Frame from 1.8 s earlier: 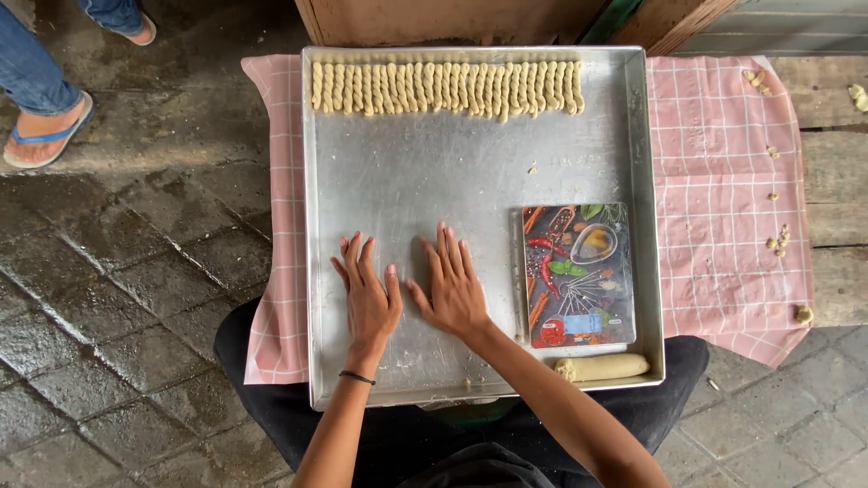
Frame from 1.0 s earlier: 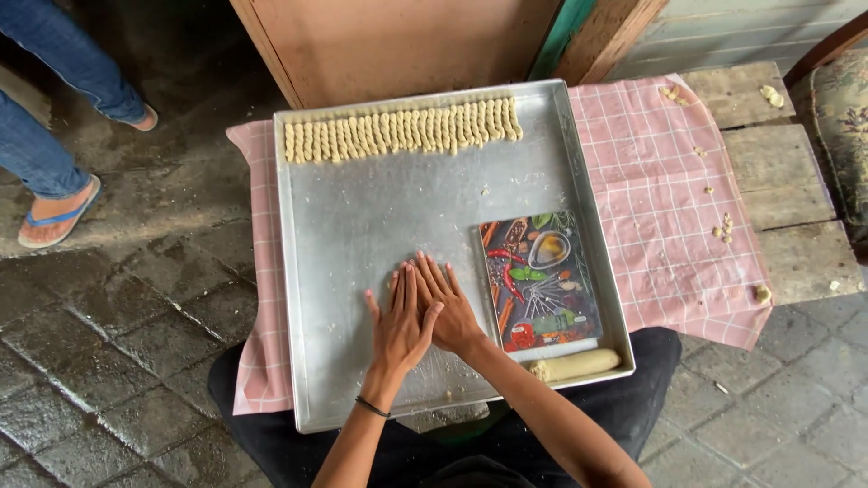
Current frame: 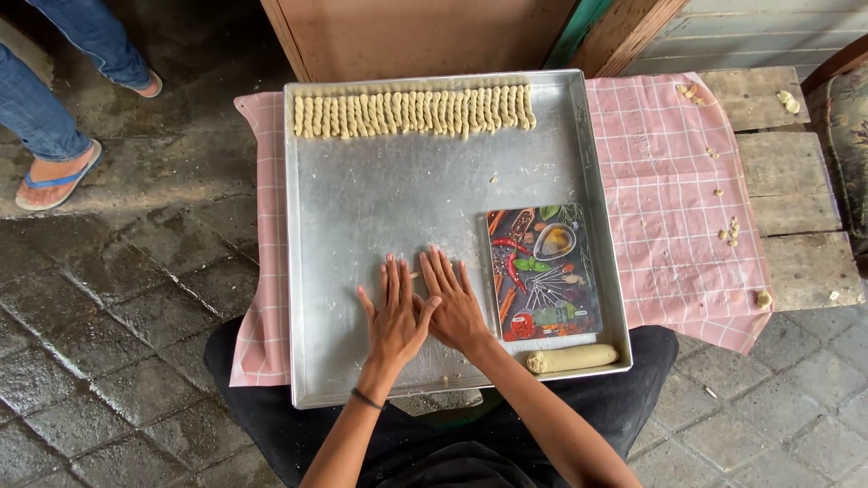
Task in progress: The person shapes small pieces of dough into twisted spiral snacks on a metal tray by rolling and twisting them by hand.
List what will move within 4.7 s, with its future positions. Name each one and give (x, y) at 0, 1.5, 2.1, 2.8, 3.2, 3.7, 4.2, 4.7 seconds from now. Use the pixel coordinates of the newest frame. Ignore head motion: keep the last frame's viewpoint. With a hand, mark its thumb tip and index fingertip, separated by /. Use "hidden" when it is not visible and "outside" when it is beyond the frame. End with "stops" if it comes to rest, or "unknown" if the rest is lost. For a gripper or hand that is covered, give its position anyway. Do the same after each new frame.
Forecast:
small dough strand for twisting: (414, 275) (410, 288) (409, 289) (408, 298) (421, 292) (431, 300) (434, 307) (437, 312)
left hand: (437, 298)/(404, 266) (431, 330)/(394, 290) (420, 325)/(382, 291) (403, 335)/(367, 305) (415, 302)/(414, 297) (427, 305)/(430, 297) (435, 311)/(440, 297) (430, 310)/(435, 303)
right hand: (415, 301)/(422, 258) (414, 324)/(424, 275) (422, 322)/(435, 272) (434, 328)/(448, 283) (432, 299)/(432, 292) (428, 319)/(434, 306) (434, 323)/(437, 315) (435, 325)/(444, 311)

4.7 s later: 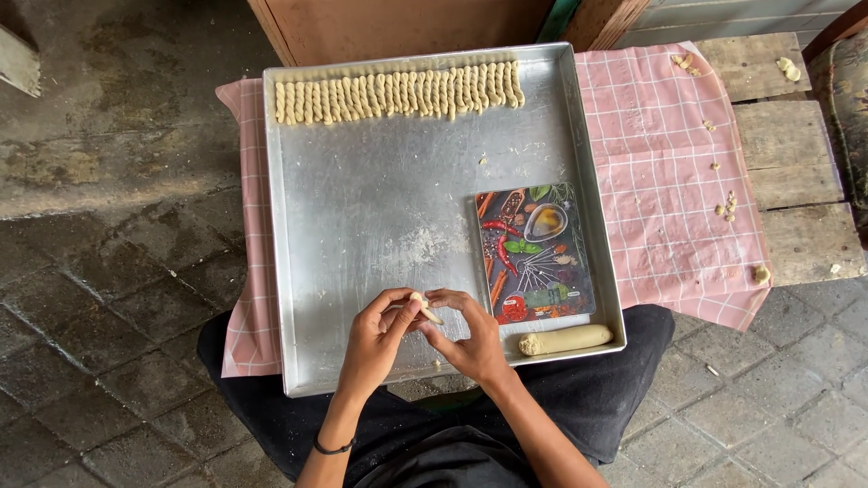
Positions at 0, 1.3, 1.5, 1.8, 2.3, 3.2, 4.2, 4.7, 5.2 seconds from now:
small dough strand for twisting: (425, 306) (430, 313) (435, 307) (430, 302) (431, 305) (424, 310) (425, 301) (469, 240) (532, 70)
left hand: (417, 305)/(423, 297) (413, 312)/(423, 304) (419, 316)/(424, 301) (415, 305)/(421, 293) (405, 299)/(415, 291) (395, 306)/(404, 292) (393, 303)/(401, 288) (417, 264)/(409, 245) (395, 255)/(380, 231)
right hand: (423, 319)/(431, 304) (441, 327)/(442, 313) (450, 307)/(455, 287) (435, 319)/(437, 298) (444, 324)/(442, 300) (445, 325)/(443, 310) (453, 318)/(455, 298) (485, 242)/(477, 230) (538, 100)/(539, 83)

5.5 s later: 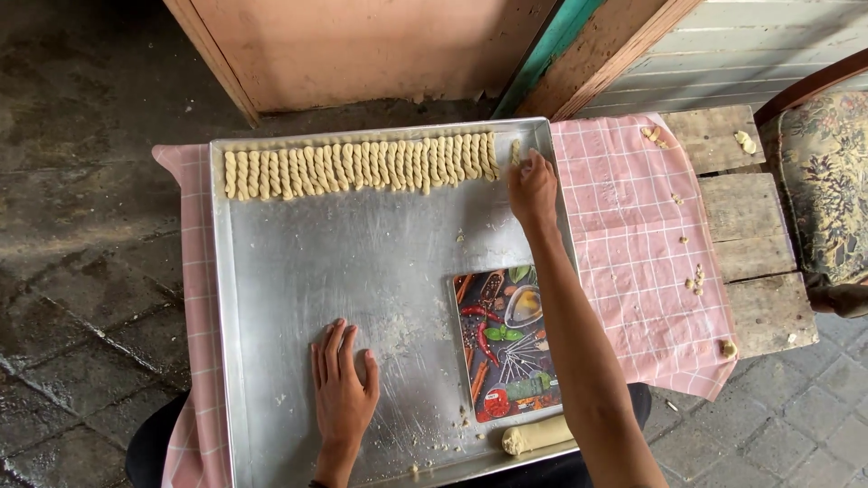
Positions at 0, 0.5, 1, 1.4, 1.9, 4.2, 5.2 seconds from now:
thick dough log: (544, 434) (544, 434) (544, 434) (544, 434) (562, 414) (566, 444) (551, 450)
left hand: (369, 355)/(351, 329) (372, 355)/(353, 329) (373, 354)/(357, 329) (374, 357)/(359, 331) (373, 355)/(361, 330) (371, 352)/(362, 334) (430, 425)/(443, 410)
right hand: (515, 167)/(529, 153) (511, 156)/(514, 138) (477, 452)/(470, 445) (502, 443)/(504, 439) (521, 416)/(518, 400) (544, 454)/(551, 448) (536, 436)/(528, 415)

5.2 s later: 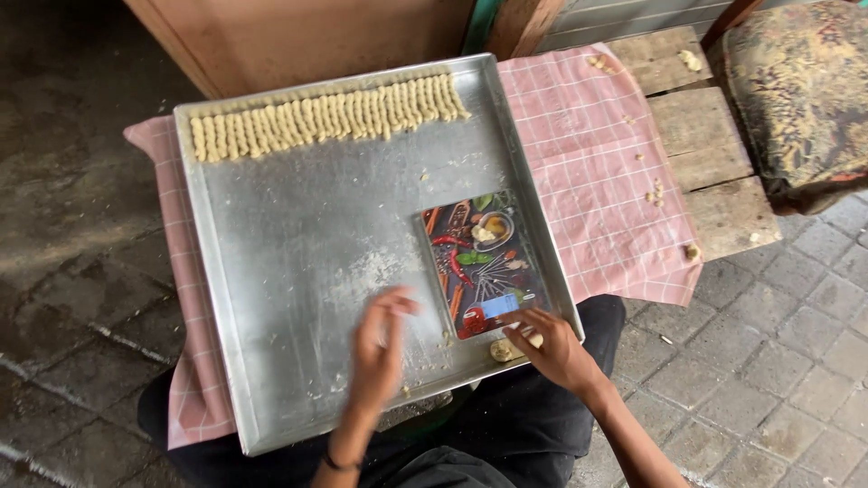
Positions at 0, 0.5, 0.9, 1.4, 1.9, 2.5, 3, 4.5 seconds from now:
thick dough log: (522, 344) (534, 338) (544, 338) (535, 343) (522, 347) stops
right hand: (508, 334)/(500, 319) (503, 358)/(514, 347) (515, 356)/(525, 353) (509, 360)/(508, 352) (512, 287)/(508, 272) (491, 255)/(483, 234) (493, 361)/(487, 355) (500, 336)/(493, 331)

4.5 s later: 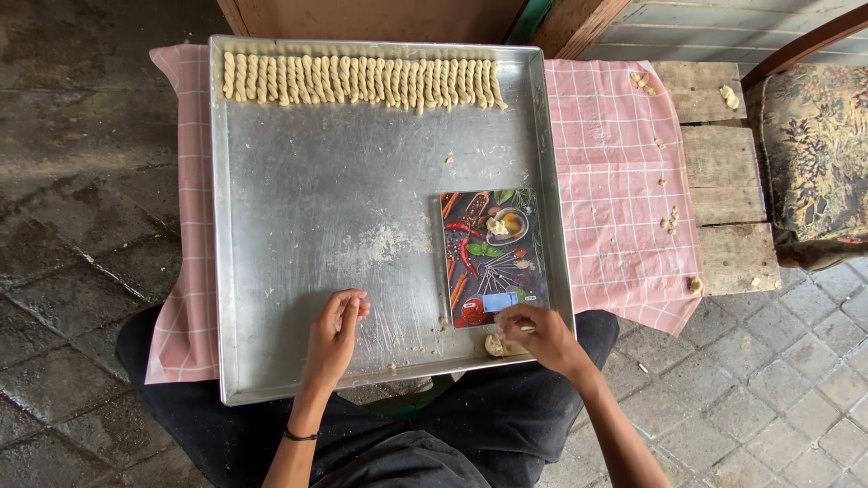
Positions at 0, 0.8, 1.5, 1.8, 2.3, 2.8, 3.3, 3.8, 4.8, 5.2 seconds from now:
small lump of dough: (498, 226) (498, 226) (498, 226) (501, 224) (500, 223) (398, 318) (396, 339) (400, 339) (385, 341) (386, 338)
left hand: (356, 300)/(366, 297) (359, 303)/(368, 296) (360, 300)/(368, 294) (360, 300)/(367, 294) (359, 300)/(368, 293) (398, 340)/(393, 302) (386, 344)/(393, 334) (393, 354)/(401, 317) (391, 348)/(393, 328) (385, 342)/(397, 323)
right hand: (504, 326)/(497, 321) (519, 238)/(521, 216) (533, 241)/(534, 221) (502, 236)/(504, 213) (497, 237)/(497, 208) (400, 325)/(396, 322) (386, 342)/(369, 352) (384, 342)/(379, 362) (396, 328)/(374, 353) (385, 342)/(366, 341)

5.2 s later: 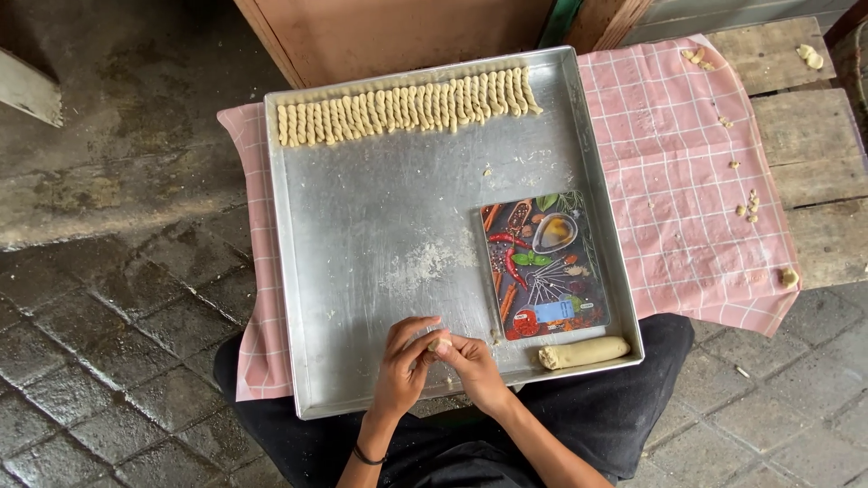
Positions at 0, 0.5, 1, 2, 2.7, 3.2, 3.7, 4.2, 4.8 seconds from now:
left hand: (439, 349)/(448, 330) (439, 351)/(444, 337) (447, 357)/(454, 328) (436, 358)/(443, 335) (437, 368)/(441, 345) (446, 364)/(443, 338) (435, 357)/(447, 343) (436, 359)/(444, 345) (441, 368)/(446, 340)
right hand: (438, 349)/(421, 348) (449, 344)/(426, 353) (442, 351)/(434, 354) (437, 350)/(433, 357) (428, 363)/(419, 361) (435, 354)/(422, 362) (443, 353)/(420, 363) (447, 351)/(435, 355) (449, 348)/(433, 347)

